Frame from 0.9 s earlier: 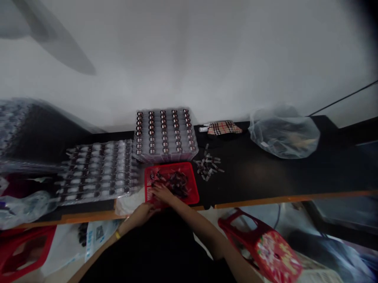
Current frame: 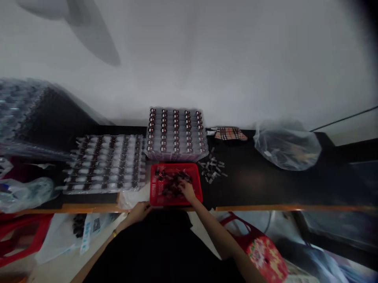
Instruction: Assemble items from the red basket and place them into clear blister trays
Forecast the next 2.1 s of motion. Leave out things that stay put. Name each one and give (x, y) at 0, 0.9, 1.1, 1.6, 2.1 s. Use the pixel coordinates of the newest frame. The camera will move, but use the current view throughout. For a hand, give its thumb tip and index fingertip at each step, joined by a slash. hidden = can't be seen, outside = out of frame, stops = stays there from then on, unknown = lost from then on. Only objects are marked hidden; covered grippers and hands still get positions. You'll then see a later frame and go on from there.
left hand: (150, 207)/(151, 210) (155, 205)/(156, 207) (166, 181)/(167, 183) (171, 126)/(170, 127) (164, 131)/(163, 130)

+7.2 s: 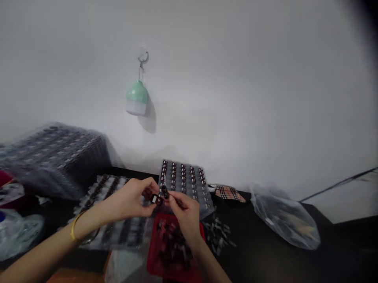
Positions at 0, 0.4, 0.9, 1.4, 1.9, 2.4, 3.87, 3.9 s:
small brown casing with silver square: (154, 198) (143, 204) (144, 205) (149, 206) (150, 209) (151, 209) (121, 260) (122, 260)
small dark insert with clear tip: (165, 192) (151, 198) (150, 198) (152, 196) (154, 199) (154, 199) hidden hidden
left hand: (153, 204)/(159, 196) (140, 212)/(140, 200) (140, 211)/(139, 199) (146, 213)/(142, 197) (147, 217)/(143, 199) (148, 218)/(146, 199) (119, 277)/(126, 266) (119, 278)/(126, 267)
right hand: (169, 198)/(164, 194) (158, 205)/(151, 202) (159, 203)/(150, 202) (160, 208)/(151, 206) (163, 209)/(153, 209) (164, 212)/(155, 211) (127, 275)/(127, 277) (126, 276)/(126, 277)

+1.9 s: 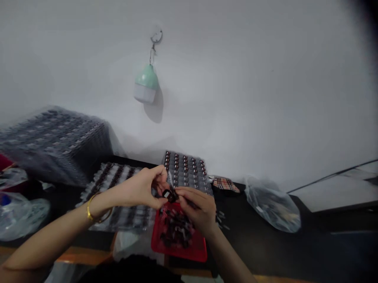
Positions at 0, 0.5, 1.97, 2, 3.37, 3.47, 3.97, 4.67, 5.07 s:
small brown casing with silver square: (168, 194) (169, 194) (132, 240) (133, 239) (131, 177) (132, 178) hidden hidden hidden
left hand: (165, 201)/(161, 185) (167, 202)/(164, 185) (132, 254)/(138, 244) (132, 254)/(137, 245) (131, 182)/(128, 183) (132, 182)/(130, 181) (168, 173)/(167, 171) (170, 170)/(168, 167) (174, 170)/(175, 167)
right hand: (180, 195)/(172, 194) (181, 197)/(173, 196) (138, 252)/(138, 253) (137, 253)/(137, 254) (161, 235)/(161, 231) (161, 234)/(161, 230) (184, 246)/(183, 245) (190, 273)/(183, 272) (202, 225)/(196, 226)

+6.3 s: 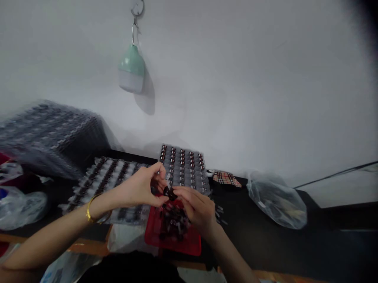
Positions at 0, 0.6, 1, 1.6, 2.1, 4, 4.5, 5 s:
small brown casing with silver square: (167, 193) (168, 187) (161, 196) (129, 238) (119, 179) hidden hidden hidden
small brown casing with silver square: hidden hidden hidden hidden hidden (166, 151) (165, 157) (164, 169)
small dark insert with clear tip: (169, 186) (169, 178) (160, 188) hidden hidden hidden hidden hidden
left hand: (167, 200)/(162, 181) (169, 197)/(164, 178) (161, 201)/(162, 194) (123, 254)/(130, 247) (118, 181)/(120, 181) (166, 159)/(165, 156) unknown
right hand: (182, 195)/(171, 193) (180, 195)/(169, 189) (164, 205)/(159, 198) (128, 250)/(126, 254) (151, 251)/(146, 241) unknown

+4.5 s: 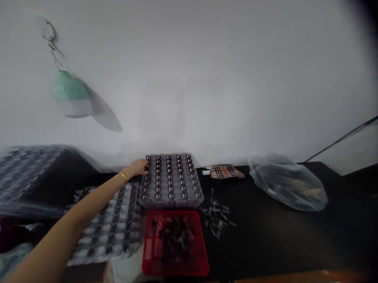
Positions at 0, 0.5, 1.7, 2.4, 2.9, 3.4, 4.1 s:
small brown casing with silver square: (140, 173) (121, 196) (77, 231) (89, 244) (82, 269) (73, 270) outside
small dark insert with clear tip: hidden hidden (82, 215) (92, 233) (87, 260) (78, 258) hidden

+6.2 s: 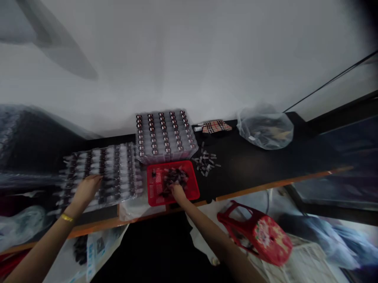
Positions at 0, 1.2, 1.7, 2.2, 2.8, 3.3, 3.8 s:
small brown casing with silver square: hidden (152, 123) (152, 122) (136, 149) (92, 187) (89, 195) (89, 196)
small dark insert with clear tip: hidden hidden hidden (171, 176) (101, 170) (89, 180) (88, 181)
left hand: (102, 179)/(103, 179) (155, 130)/(153, 127) (153, 126)/(154, 123) (134, 155)/(136, 146) (95, 193)/(79, 179) (92, 202)/(69, 182) (95, 202)/(72, 177)

